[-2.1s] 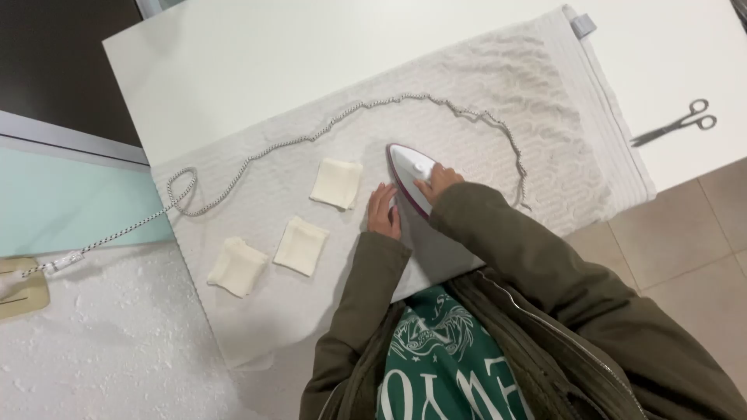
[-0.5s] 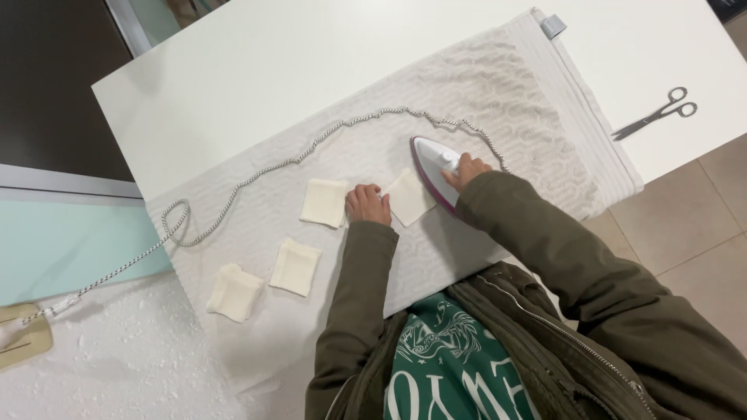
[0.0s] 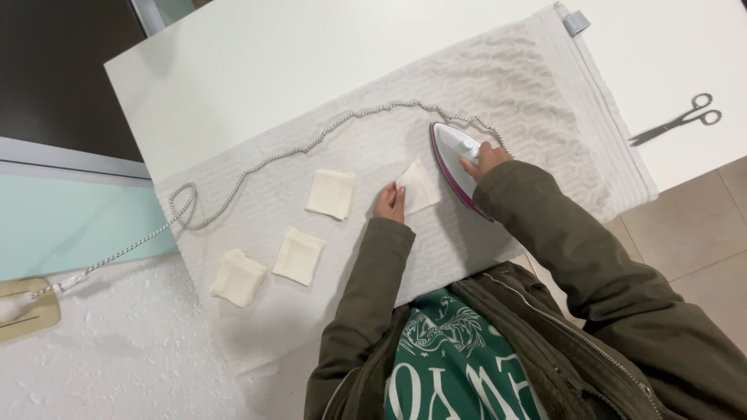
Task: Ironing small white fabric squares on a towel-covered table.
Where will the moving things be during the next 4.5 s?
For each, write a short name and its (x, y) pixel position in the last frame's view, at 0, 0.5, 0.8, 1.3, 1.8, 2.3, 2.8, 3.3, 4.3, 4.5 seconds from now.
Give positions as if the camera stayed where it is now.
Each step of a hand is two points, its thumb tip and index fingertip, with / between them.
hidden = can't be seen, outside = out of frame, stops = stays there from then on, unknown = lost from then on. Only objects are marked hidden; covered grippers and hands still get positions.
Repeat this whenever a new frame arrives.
white and purple iron: (460, 163) (461, 165) (462, 164) (464, 158) (463, 158) (469, 162) (421, 199) (429, 204) (435, 193) (435, 193)
white fabric square: (417, 188) (334, 197) (331, 196) stops
white fabric square: (299, 255) (299, 255) (299, 255) (299, 255) (298, 250) (410, 208) (397, 220) (396, 208) hidden hidden
left hand: (402, 189)/(398, 183) (321, 182)/(329, 174) (318, 178)/(321, 170) (290, 246)/(279, 233) (300, 248)/(290, 248) (397, 208)/(391, 208) (398, 215)/(389, 202) (400, 217)/(400, 210) (428, 226)/(412, 200) (428, 227)/(409, 199)
right hand: (461, 161)/(484, 156) (460, 161)/(484, 157) (462, 161)/(485, 158) (465, 156)/(490, 153) (463, 155)/(488, 151) (469, 168)/(497, 160) (425, 206)/(444, 195) (432, 211)/(451, 198) (439, 199)/(459, 194) (438, 197)/(460, 191)

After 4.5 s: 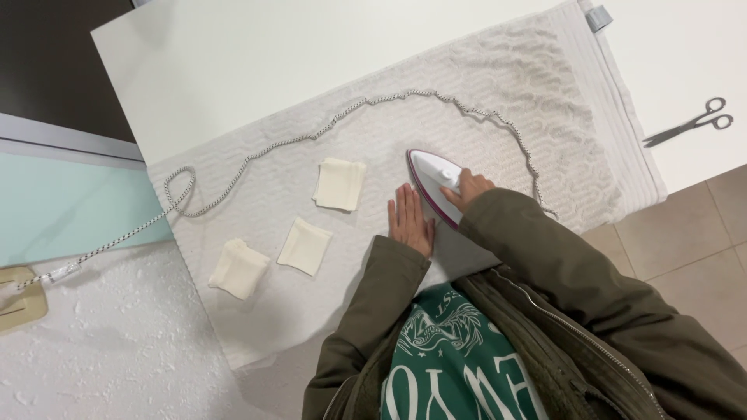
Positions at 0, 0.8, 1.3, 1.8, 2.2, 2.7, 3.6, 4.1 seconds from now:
white and purple iron: (439, 184) (431, 184) (429, 180) (438, 183) (431, 177) (438, 175) (443, 171) (449, 173)
right hand: (442, 189)/(464, 184) (437, 190)/(458, 185) (434, 186)/(457, 179) (441, 188)/(464, 180) (436, 183)/(459, 177) (442, 181)/(466, 174) (445, 174)/(468, 169) (450, 174)/(474, 167)

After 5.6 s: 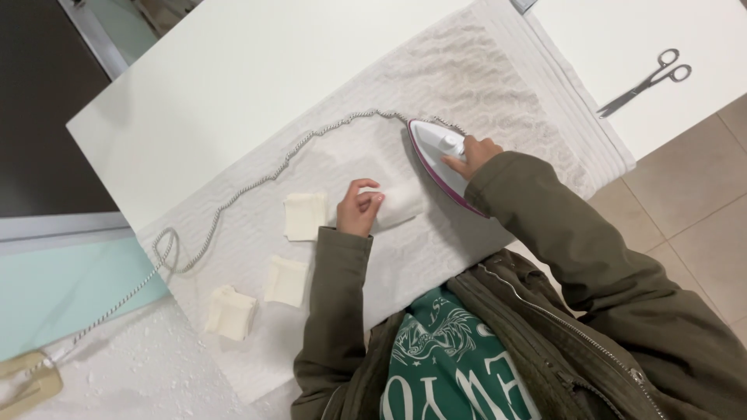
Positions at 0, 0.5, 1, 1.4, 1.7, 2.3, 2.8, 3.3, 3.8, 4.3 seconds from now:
white and purple iron: (444, 160) (397, 195) (391, 195) (399, 201) (404, 204) (399, 199) (405, 192) (408, 185) (403, 178) (397, 189)
white fabric square: (397, 204) (366, 231) (317, 251) stops
left hand: (383, 196)/(378, 187) (375, 215)/(371, 204) (382, 230)/(379, 220) (374, 230)/(376, 220) (376, 235)/(377, 218) (376, 232)/(375, 215) (400, 226)/(393, 219) (401, 227)/(394, 221) (402, 227)/(395, 222) (388, 225)/(384, 219)
right hand: (443, 160)/(470, 152) (400, 201)/(419, 181) (395, 203)/(415, 190) (402, 207)/(422, 192) (406, 211)/(425, 195) (403, 205)/(425, 190) (409, 197)/(431, 182) (411, 189)/(434, 175) (406, 182)/(429, 170) (401, 194)/(420, 177)

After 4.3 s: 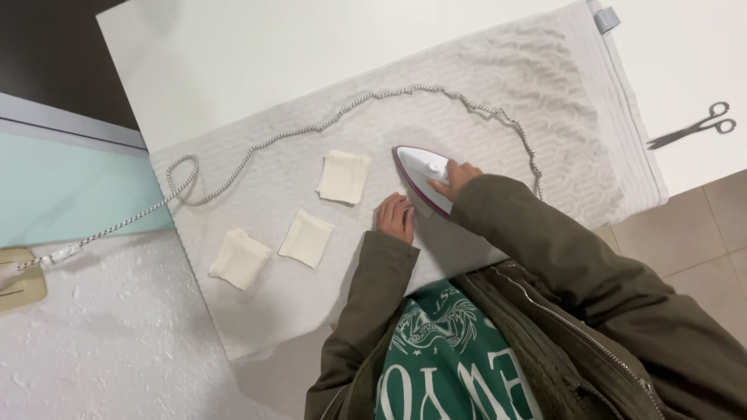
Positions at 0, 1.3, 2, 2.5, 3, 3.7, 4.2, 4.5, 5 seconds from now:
white and purple iron: (426, 178) (421, 196) (420, 196) (420, 193) (438, 182) (473, 156) (471, 156) (472, 158) (478, 151)
white fabric square: (429, 191) (429, 191) (429, 191) (429, 191) (429, 191) (418, 186) (387, 179) (331, 177) (336, 170)
left hand: (412, 211)/(410, 205) (330, 181)/(323, 178) (323, 176)/(317, 161) (355, 197)/(352, 184) (418, 225)/(406, 195) (403, 190)/(396, 183) (385, 183)/(380, 174) (322, 175)/(314, 158) (276, 230)/(269, 221)
right hand: (430, 183)/(450, 172) (424, 205)/(445, 190) (423, 205)/(443, 190) (424, 204)/(443, 190) (440, 186)/(463, 176) (475, 154)/(501, 148) (473, 154)/(499, 147) (473, 156)/(499, 149) (478, 148)/(507, 145)

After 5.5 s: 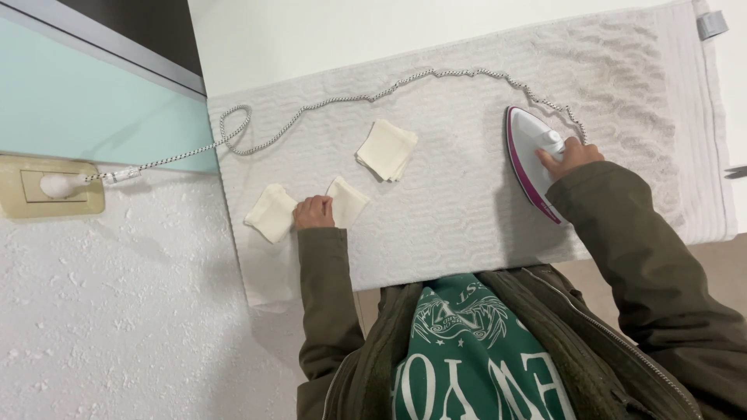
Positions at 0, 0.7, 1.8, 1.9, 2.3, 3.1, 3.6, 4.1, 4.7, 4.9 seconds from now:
white and purple iron: (536, 156) (529, 163) (465, 179) (466, 180) (466, 180) (477, 173) stops
white fabric square: (386, 149) (386, 149) (386, 149) (386, 149) (386, 149) (403, 149) (406, 147) (404, 146) (409, 148) (409, 148)
white fabric square: (345, 202) (442, 187) (470, 175) stops
left hand: (330, 201)/(327, 201) (415, 184)/(411, 179) (442, 187)/(442, 163) (439, 183)/(439, 160) (433, 200)/(438, 173) (390, 185)/(397, 164) (395, 170)/(392, 161) (407, 160)/(412, 139) (403, 172)/(414, 137) (403, 175)/(422, 139)
right hand: (538, 154)/(566, 154) (529, 164)/(558, 162) (468, 185)/(488, 183) (469, 187)/(490, 183) (469, 185)/(489, 181) (477, 178)/(498, 179) stops

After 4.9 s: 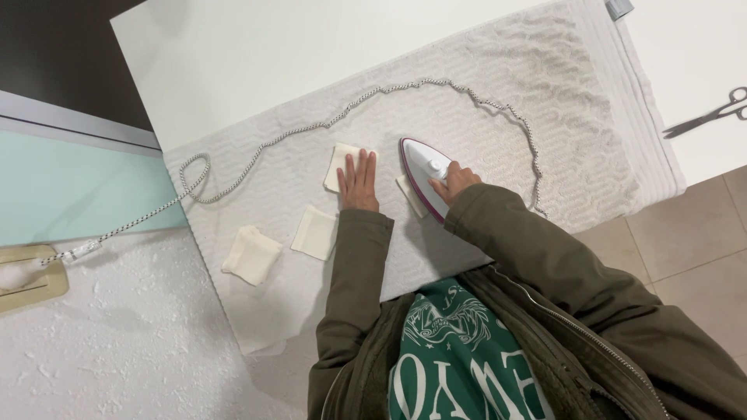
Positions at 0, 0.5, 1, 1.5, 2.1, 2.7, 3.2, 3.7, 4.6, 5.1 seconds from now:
white and purple iron: (428, 174) (427, 184) (443, 175) (494, 162) (483, 166) (434, 193) (428, 195) (430, 194) (438, 184) (442, 180)
white fabric square: (411, 196) (411, 196) (411, 196) (425, 179) (424, 192) (423, 221) stops
left hand: (359, 191)/(370, 153) (408, 210)/(399, 184) (412, 208)/(406, 181) (419, 175)/(410, 159) (407, 191)/(398, 187) (421, 227)/(408, 209) (403, 223)/(399, 206) (402, 223)/(400, 204) (432, 228)/(415, 203) (435, 226)/(414, 202)
right hand: (430, 182)/(452, 177) (429, 191)/(451, 184) (445, 182)/(467, 179) (497, 167)/(521, 162) (486, 175)/(511, 164) (438, 199)/(457, 186) (434, 204)/(454, 192) (435, 200)/(457, 189) (443, 192)/(466, 182) (446, 185)/(469, 173)

